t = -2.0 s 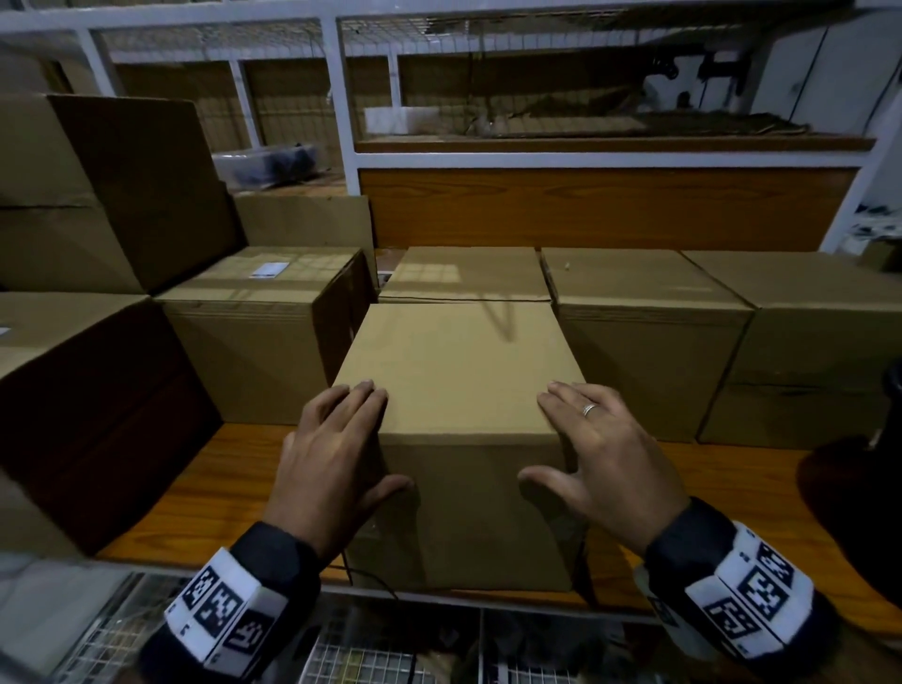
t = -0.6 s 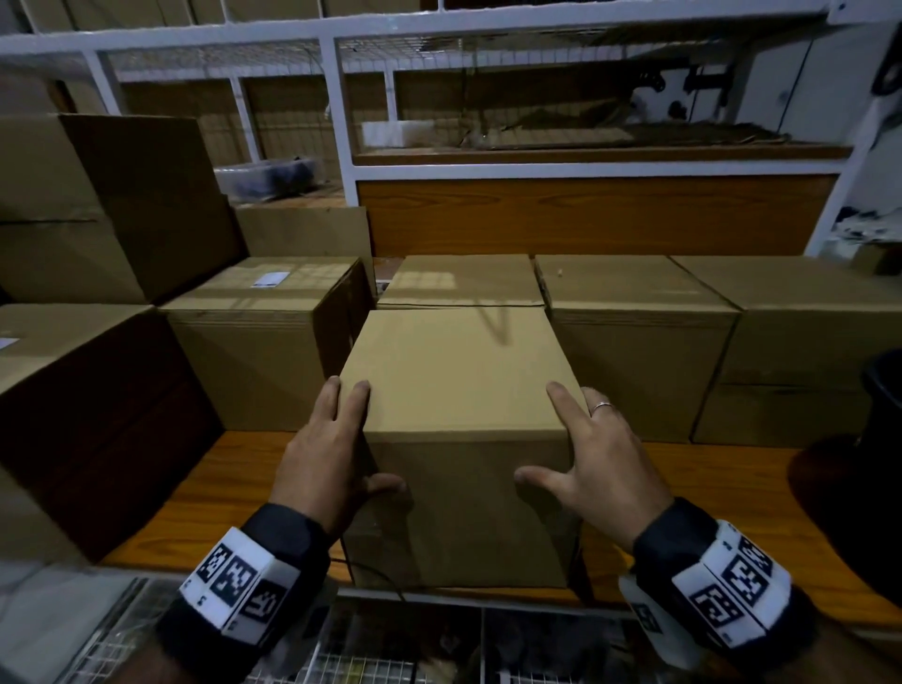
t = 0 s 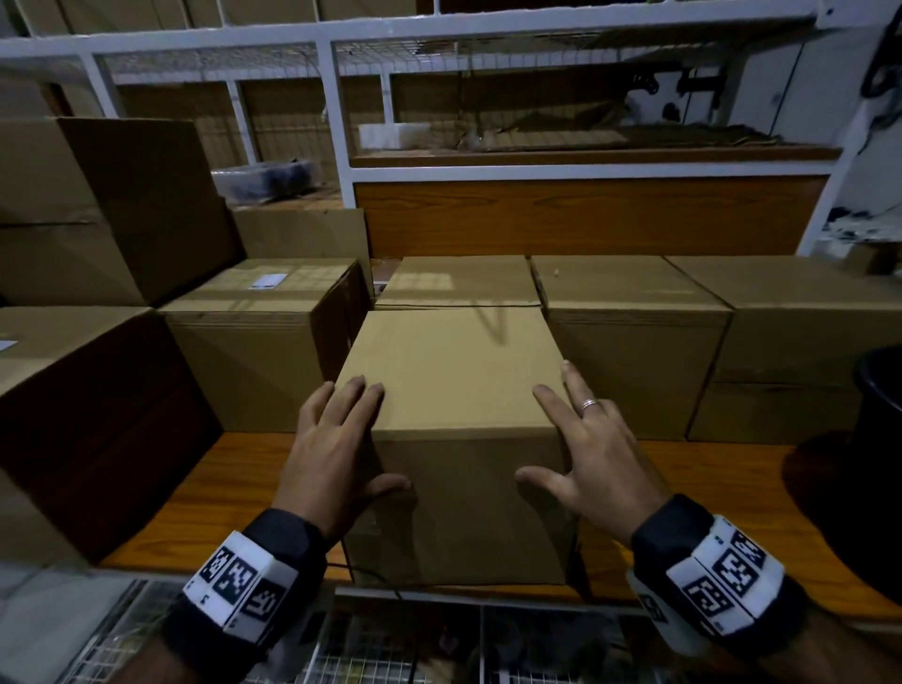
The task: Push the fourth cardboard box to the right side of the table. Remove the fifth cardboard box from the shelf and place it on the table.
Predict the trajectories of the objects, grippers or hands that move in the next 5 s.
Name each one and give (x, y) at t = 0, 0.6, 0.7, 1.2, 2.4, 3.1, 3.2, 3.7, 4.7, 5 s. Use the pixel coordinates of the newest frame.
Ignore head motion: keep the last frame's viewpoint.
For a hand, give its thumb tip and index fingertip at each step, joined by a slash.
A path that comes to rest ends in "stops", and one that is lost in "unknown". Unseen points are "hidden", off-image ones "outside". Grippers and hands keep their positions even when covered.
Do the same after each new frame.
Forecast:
plain cardboard box: (457, 440) (452, 439) (451, 440) (454, 441) (459, 441) (454, 438) (454, 438) (451, 438) (398, 335) (419, 243)
left hand: (410, 476)/(380, 376) (409, 478)/(400, 381) (409, 475)/(399, 381) (406, 465)/(395, 380) (407, 473)/(378, 385) (409, 469)/(360, 380) (411, 472)/(363, 379) (412, 479)/(372, 384) (317, 358)/(263, 200) (343, 208)/(295, 76)
right hand: (513, 471)/(529, 377) (519, 474)/(520, 381) (519, 475)/(520, 382) (525, 476)/(525, 383) (524, 468)/(534, 384) (514, 467)/(535, 377) (513, 468)/(536, 378) (502, 477)/(533, 385) (505, 336)/(544, 200) (509, 193)/(556, 61)

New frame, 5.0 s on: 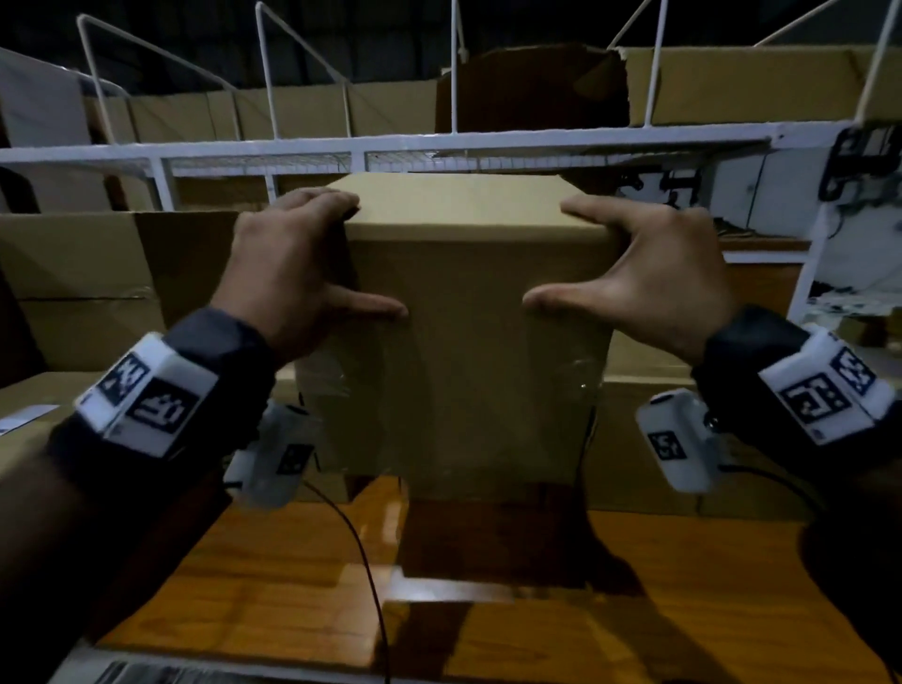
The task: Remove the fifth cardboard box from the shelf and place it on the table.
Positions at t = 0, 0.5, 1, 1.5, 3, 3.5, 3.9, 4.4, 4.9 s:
plain cardboard box: (458, 336) (481, 286) (479, 301) (474, 297) (470, 295) (473, 288) stops
left hand: (401, 309)/(359, 203) (445, 248)/(415, 186) (437, 272)/(419, 203) (431, 286)/(409, 201) (413, 287)/(383, 210) (349, 387)/(313, 303) (297, 479)/(258, 388) (224, 454)/(205, 387) (235, 421)/(210, 372)
right hand: (532, 297)/(564, 197) (521, 231)/(550, 180) (518, 255)/(544, 205) (516, 278)/(550, 202) (500, 264)/(530, 201) (396, 373)/(419, 302) (347, 456)/(366, 377) (275, 444)/(299, 380) (270, 419)/(291, 367)

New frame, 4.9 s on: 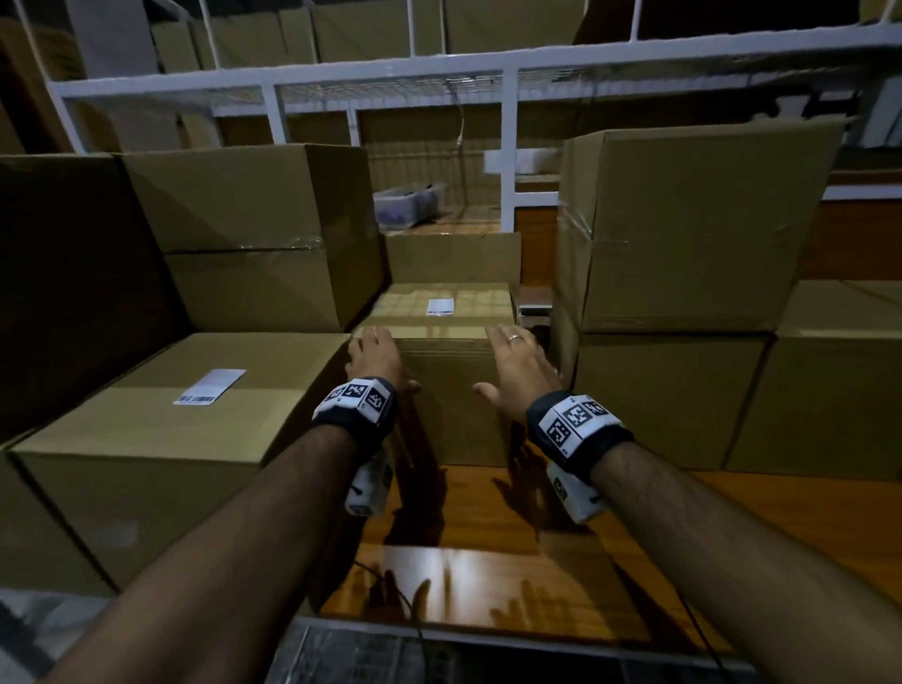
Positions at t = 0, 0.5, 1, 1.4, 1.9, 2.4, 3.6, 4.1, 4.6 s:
cardboard box with ridged, stapled edge: (443, 374) (443, 374) (449, 371) (457, 371) (460, 375) (458, 374) (459, 379) (460, 394) (490, 445)
white barcode label: (441, 306) (441, 306) (441, 306) (441, 306) (441, 306) (441, 306) (441, 306) (458, 313) (486, 353)
left hand: (419, 383)/(381, 330) (421, 376)/(387, 329) (425, 365)/(395, 328) (434, 369)/(400, 320) (437, 376)/(399, 326) (439, 377)/(400, 325) (442, 379)/(391, 334) (440, 393)/(381, 340) (465, 463)/(391, 391)
right hand: (476, 381)/(491, 323) (472, 377)/(485, 323) (502, 363)/(503, 321) (501, 369)/(518, 321) (500, 374)/(521, 320) (493, 377)/(517, 322) (489, 381)/(520, 330) (499, 398)/(537, 348) (545, 466)/(587, 385)

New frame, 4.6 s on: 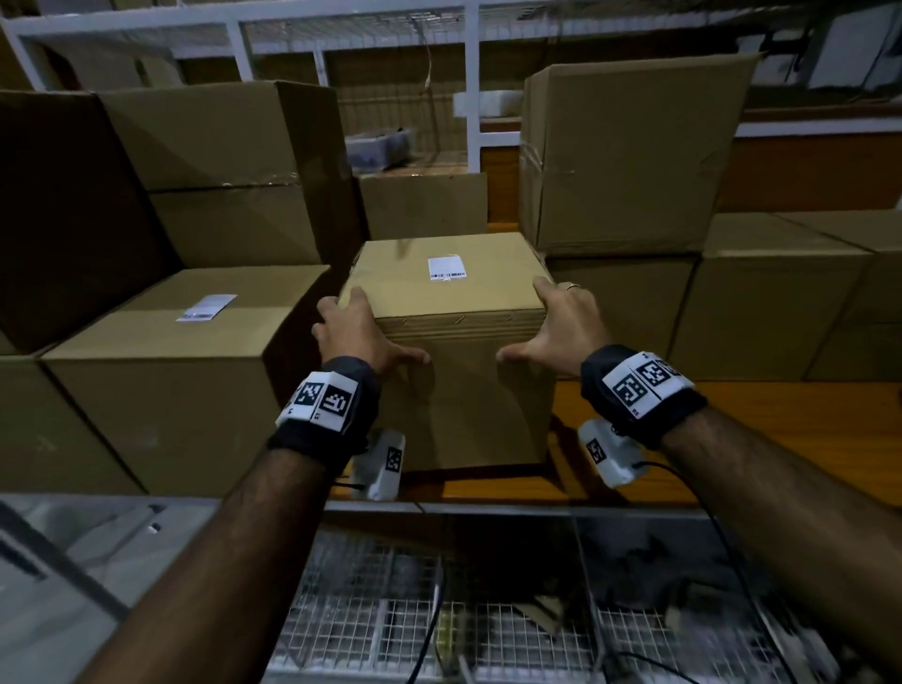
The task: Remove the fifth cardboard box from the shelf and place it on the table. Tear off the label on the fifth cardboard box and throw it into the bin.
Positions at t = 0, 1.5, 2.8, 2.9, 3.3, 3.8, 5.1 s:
cardboard box with ridged, stapled edge: (454, 350) (779, 404) (814, 384) (811, 385) (812, 386) (808, 383) (803, 389)
white barcode label: (447, 268) (803, 312) (809, 300) (809, 300) (809, 300) (782, 305) (777, 305)
left hand: (429, 352)/(366, 300) (789, 411)/(713, 343) (863, 377)/(761, 352) (850, 353)/(758, 350) (794, 314)/(727, 274) (817, 321)/(721, 279) (808, 330)/(724, 280)
right hand: (493, 353)/(530, 291) (895, 430)/outside outside outside (823, 295)/(821, 284) (782, 295)/(762, 277) (761, 273)/(761, 282)

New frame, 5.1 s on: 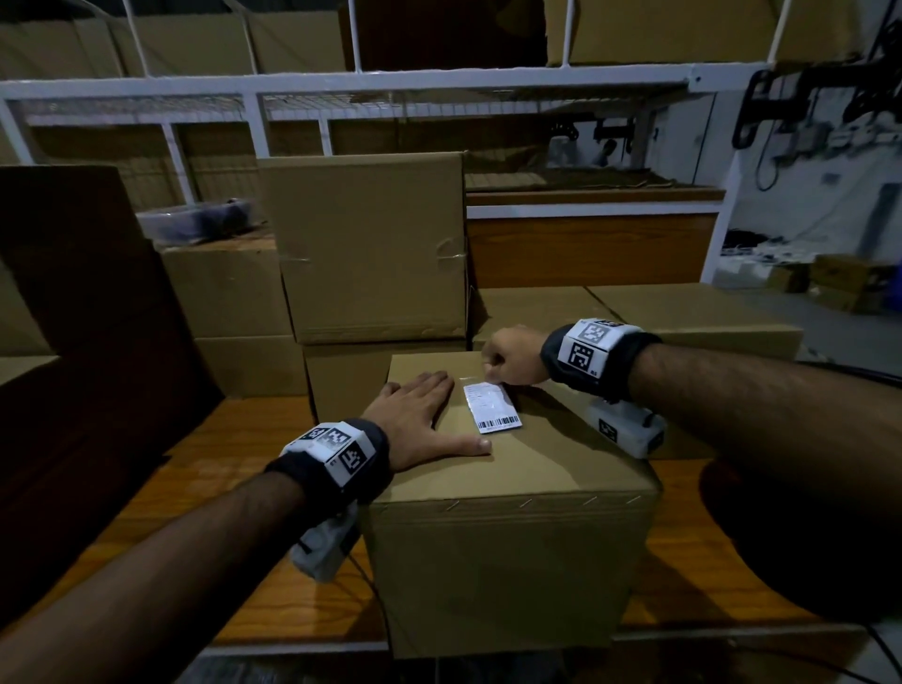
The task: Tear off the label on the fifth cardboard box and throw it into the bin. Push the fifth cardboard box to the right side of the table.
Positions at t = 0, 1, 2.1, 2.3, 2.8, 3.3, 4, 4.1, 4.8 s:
cardboard box with ridged, stapled edge: (505, 505) (503, 509) (528, 509) (528, 509) (528, 509) (528, 509) (515, 501) (513, 497) (508, 496)
white barcode label: (492, 406) (524, 380) (869, 418) outside outside hidden hidden hidden hidden
left hand: (485, 444)/(453, 376) (489, 440)/(449, 401) (822, 427)/(811, 437) (890, 431)/(884, 449) (892, 450)/(845, 437) (785, 401)/(747, 391) (487, 460)/(442, 408) (494, 467)/(436, 410) (494, 485)/(441, 414)
right hand: (485, 369)/(494, 376) (540, 347)/(533, 353) (859, 428)/(872, 440) outside outside (792, 366)/(809, 396) (488, 426)/(477, 388) (482, 432)/(468, 393) (514, 449)/(492, 404)

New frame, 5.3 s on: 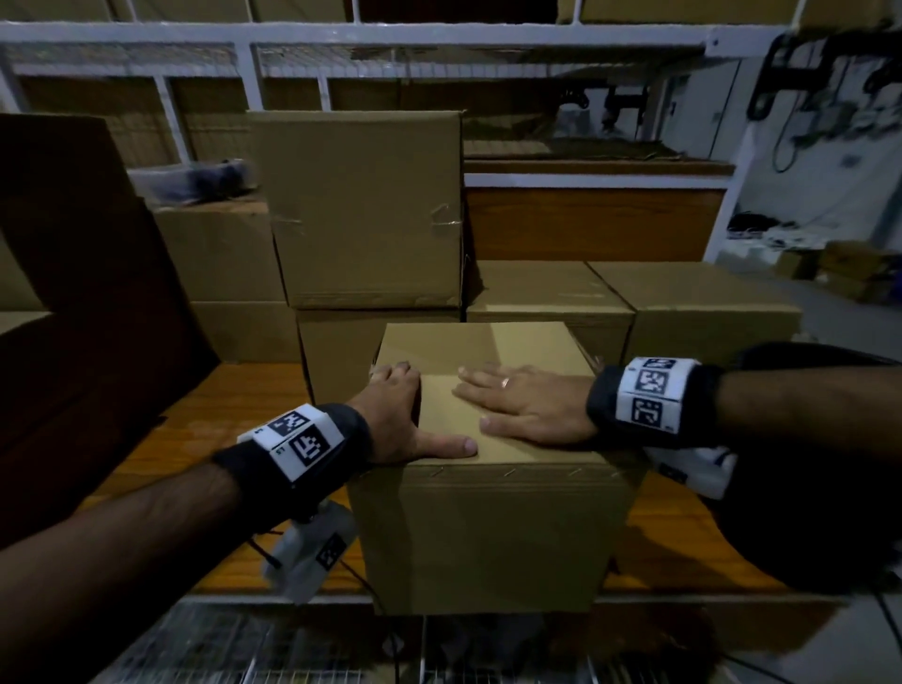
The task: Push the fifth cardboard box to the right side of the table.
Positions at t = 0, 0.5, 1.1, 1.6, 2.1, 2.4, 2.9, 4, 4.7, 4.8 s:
cardboard box with ridged, stapled edge: (486, 468) (493, 477) (497, 474) (502, 477) (539, 495) (620, 491) (798, 303) (589, 204) (581, 205) (581, 205)
left hand: (474, 444)/(425, 376) (466, 448)/(426, 402) (464, 505)/(421, 391) (474, 503)/(430, 397) (508, 513)/(456, 402) (569, 505)/(510, 362) (668, 262)/(594, 169) (557, 151)/(518, 115) (525, 153)/(514, 126) (521, 144)/(516, 122)
right hand: (478, 411)/(463, 375) (550, 470)/(527, 400) (551, 501)/(573, 385) (550, 502)/(573, 391) (592, 518)/(612, 401) (708, 525)/(690, 365) (889, 280)/(863, 125) (632, 155)/(637, 115) (613, 157)/(622, 129) (612, 157)/(622, 131)

